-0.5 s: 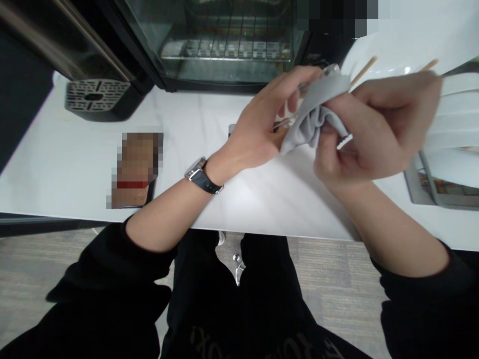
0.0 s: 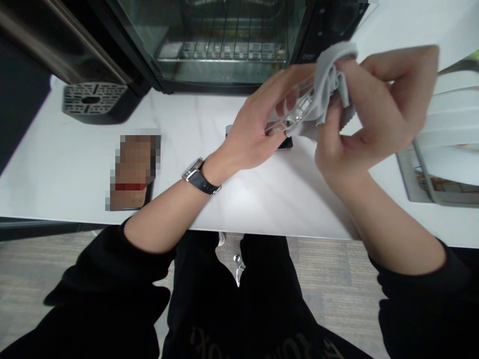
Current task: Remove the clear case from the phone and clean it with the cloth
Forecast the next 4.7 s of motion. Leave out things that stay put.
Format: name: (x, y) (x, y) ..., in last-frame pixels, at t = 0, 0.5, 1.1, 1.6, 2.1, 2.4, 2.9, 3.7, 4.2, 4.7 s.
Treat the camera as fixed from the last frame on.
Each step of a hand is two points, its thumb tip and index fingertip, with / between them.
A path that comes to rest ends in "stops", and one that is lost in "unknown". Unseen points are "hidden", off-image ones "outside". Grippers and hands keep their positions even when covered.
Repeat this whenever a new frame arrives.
clear phone case: (295, 108) (305, 103) (278, 124) (323, 81) (329, 73) (329, 72) (290, 120) hidden hidden hidden
gray cleaning cloth: (328, 85) (277, 140) (315, 97) (289, 125) (292, 118) (292, 116) (324, 91) (307, 106) (298, 118) (302, 110)
left hand: (296, 116)/(325, 76) (304, 117)/(315, 93) (286, 120)/(327, 79) (313, 114)/(318, 95) (310, 117)/(318, 83) (307, 117)/(323, 81) (296, 113)/(323, 91) (305, 119)/(332, 87) (310, 132)/(322, 92) (303, 118)/(321, 87)
right hand: (330, 107)/(331, 62) (296, 144)/(280, 127) (336, 102)/(334, 63) (313, 132)/(291, 111) (311, 122)/(297, 95) (318, 118)/(304, 87) (340, 103)/(332, 62) (328, 116)/(320, 77) (315, 126)/(300, 88) (319, 119)/(312, 80)

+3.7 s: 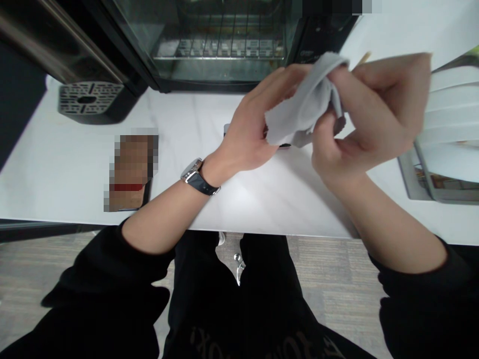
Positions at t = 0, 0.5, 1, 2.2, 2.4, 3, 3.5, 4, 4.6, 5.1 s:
clear phone case: hidden hidden hidden hidden (271, 127) (325, 77) (323, 73) (271, 126) (325, 76) (271, 125)
gray cleaning cloth: (305, 104) (296, 115) (300, 107) (305, 103) (312, 96) (292, 116) (289, 116) (311, 95) (293, 116) (309, 97)
left hand: (303, 117)/(331, 84) (309, 130)/(321, 89) (302, 116)/(319, 83) (300, 118)/(318, 86) (292, 114)/(319, 84) (306, 127)/(319, 90) (304, 115)/(313, 90) (301, 116)/(325, 87) (310, 124)/(315, 88) (298, 116)/(317, 83)
right hand: (327, 113)/(318, 73) (313, 124)/(298, 85) (318, 116)/(310, 76) (322, 115)/(317, 70) (331, 106)/(327, 60) (307, 122)/(301, 91) (312, 121)/(294, 92) (330, 103)/(322, 58) (309, 127)/(292, 97) (330, 104)/(318, 66)

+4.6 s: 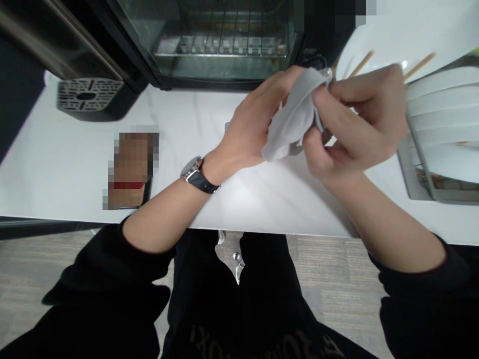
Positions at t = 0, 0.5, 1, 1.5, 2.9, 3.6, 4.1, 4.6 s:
clear phone case: (326, 75) (271, 125) (271, 125) (326, 80) (326, 82) hidden hidden hidden
gray cleaning cloth: (293, 116) (310, 97) (314, 94) (289, 122) (288, 124) (324, 96) (324, 85) (263, 127)
left hand: (311, 124)/(316, 87) (299, 116)/(319, 82) (301, 119)/(327, 84) (307, 128)/(319, 86) (310, 132)/(314, 88) unknown
right hand: (310, 127)/(293, 96) (331, 104)/(320, 65) (333, 102)/(326, 56) (317, 127)/(295, 97) (305, 129)/(289, 99) (339, 111)/(333, 66) (359, 95)/(349, 53) (278, 132)/(264, 119)

